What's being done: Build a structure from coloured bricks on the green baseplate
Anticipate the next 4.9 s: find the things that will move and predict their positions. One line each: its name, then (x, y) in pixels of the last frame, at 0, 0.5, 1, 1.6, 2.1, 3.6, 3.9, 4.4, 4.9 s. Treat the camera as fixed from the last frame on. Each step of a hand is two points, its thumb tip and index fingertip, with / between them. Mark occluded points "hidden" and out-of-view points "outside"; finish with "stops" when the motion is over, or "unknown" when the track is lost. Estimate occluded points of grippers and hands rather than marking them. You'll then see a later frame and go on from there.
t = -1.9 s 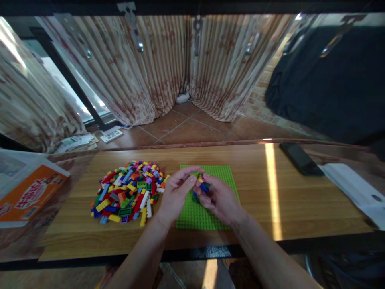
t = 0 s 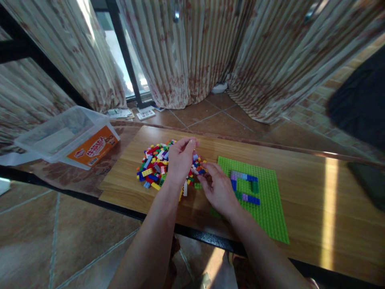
light green brick: hidden (213, 161) (211, 169) (199, 178) stops
dark green brick: hidden hidden hidden hidden hidden (234, 172) (219, 180) (200, 190) (196, 189)
left hand: (197, 141)/(198, 141) (213, 158)/(220, 156) (190, 144)/(192, 140) (184, 169)/(191, 156) (189, 167)/(192, 159) (220, 166)/(222, 162) (211, 157)/(211, 153) (197, 149)/(199, 145) (166, 134)/(168, 131)
right hand: (200, 177)/(198, 166) (215, 168)/(218, 156) (212, 174)/(210, 170) (204, 179)/(199, 172) (205, 176)/(202, 172) (235, 177)/(232, 171) (220, 184)/(215, 179) (200, 195)/(195, 190) (196, 193)/(193, 187)

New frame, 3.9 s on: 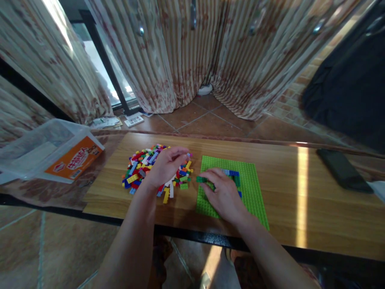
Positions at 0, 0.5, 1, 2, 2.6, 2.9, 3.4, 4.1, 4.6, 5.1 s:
dark green brick: (201, 179) (185, 191) (181, 191) stops
small purple brick: hidden hidden hidden (154, 202) (159, 192) (190, 177) (234, 178) (250, 186) (246, 186) (238, 185)
left hand: (190, 158)/(191, 154) (178, 152)/(180, 148) (146, 140)/(148, 137) (139, 139)/(141, 137) (142, 139)/(144, 137) (150, 143)/(151, 139) (156, 143)/(157, 140) (164, 147)/(165, 143) (167, 147)/(168, 143) (168, 146)/(169, 143)
right hand: (203, 183)/(198, 179) (186, 196)/(181, 191) (182, 194)/(178, 189) (152, 204)/(151, 200) (158, 196)/(156, 192) (187, 181)/(185, 177) (231, 182)/(227, 177) (246, 190)/(246, 187) (248, 189)/(245, 188) (241, 189)/(237, 187)

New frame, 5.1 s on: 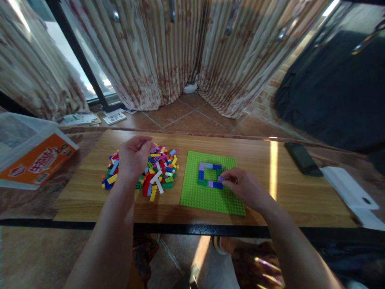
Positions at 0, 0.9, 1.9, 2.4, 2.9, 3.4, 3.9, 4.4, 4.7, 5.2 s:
left hand: (152, 143)/(153, 139) (153, 144)/(155, 141) (154, 145)/(157, 142) (159, 146)/(162, 143) (167, 148)/(171, 146) (169, 149)/(173, 147) (181, 156)/(186, 155) (197, 165)/(202, 165) (203, 171)/(207, 173) (207, 176)/(211, 176)
right hand: (224, 181)/(220, 180) (222, 181)/(219, 183) (222, 181)/(219, 182) (225, 179)/(225, 184) (221, 179)/(226, 188) (221, 179)/(224, 187) (221, 179)/(224, 188) (225, 176)/(226, 186) stops

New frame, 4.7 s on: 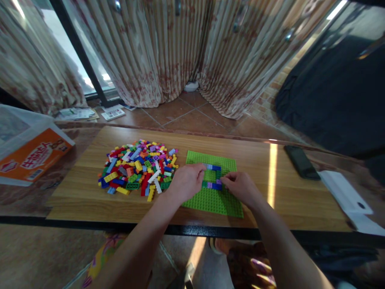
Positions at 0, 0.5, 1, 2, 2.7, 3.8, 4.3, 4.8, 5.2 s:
left hand: (202, 172)/(206, 173) (206, 177)/(210, 177) (202, 173)/(207, 170) (201, 172)/(206, 171) (203, 175)/(206, 171) (189, 166)/(195, 164) (118, 174)/(129, 167) (123, 173)/(128, 171) (131, 166)/(132, 167)
right hand: (221, 179)/(223, 186) (221, 179)/(223, 186) (231, 170)/(230, 182) (227, 163)/(223, 169) (220, 164)/(220, 166) stops

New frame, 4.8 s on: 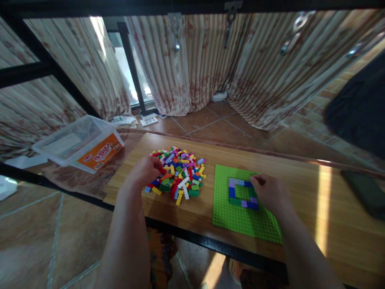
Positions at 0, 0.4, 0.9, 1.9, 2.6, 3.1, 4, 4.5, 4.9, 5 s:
yellow brick: hidden hidden hidden hidden (233, 180) (230, 181) (262, 171) (261, 179) (256, 182) (257, 182)
yellow brick: hidden hidden hidden hidden hidden hidden (174, 166) (225, 185) (225, 181) (225, 181)
left hand: (158, 174)/(162, 173) (165, 169)/(166, 169) (169, 164)/(174, 163) (187, 167)/(190, 161) (174, 169)/(174, 168) (149, 179)/(150, 176) (177, 170)/(176, 170) (224, 187)/(227, 183) stops
right hand: (251, 177)/(250, 180) (251, 177)/(250, 181) (251, 178)/(250, 181) (248, 173)/(246, 172) (228, 183)/(227, 178) (225, 183)/(224, 178) (260, 173)/(259, 162) (261, 181)/(258, 178) (256, 183)/(250, 179) (255, 183)/(250, 179)

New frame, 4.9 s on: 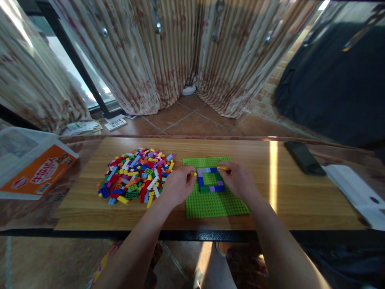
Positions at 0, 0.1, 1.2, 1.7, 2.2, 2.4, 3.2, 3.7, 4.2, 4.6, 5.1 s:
yellow brick: (222, 168) (222, 168) (217, 164) (216, 164) (216, 164) (216, 164) (191, 171) (182, 184) (179, 183) (174, 191) (174, 191)
yellow brick: (194, 173) (194, 174) (195, 175) (195, 175) (195, 175) (195, 175) (177, 159) (180, 176) (175, 181) stops
left hand: (194, 177)/(197, 174) (194, 177)/(197, 175) (196, 177)/(197, 176) (195, 177)/(197, 176) (196, 177)/(197, 176) (196, 178)/(197, 176) (175, 163)/(180, 157) (178, 180)/(181, 178) (163, 162)/(169, 161) (154, 158)/(160, 155) (151, 155)/(155, 151)
right hand: (221, 168)/(217, 166) (221, 169)/(217, 166) (215, 165)/(214, 161) (215, 166)/(213, 161) (214, 166)/(213, 162) (214, 166)/(213, 162) (192, 176)/(188, 168) (185, 186)/(182, 184) (182, 184)/(178, 178) (174, 188)/(171, 184) (166, 194)/(164, 191)

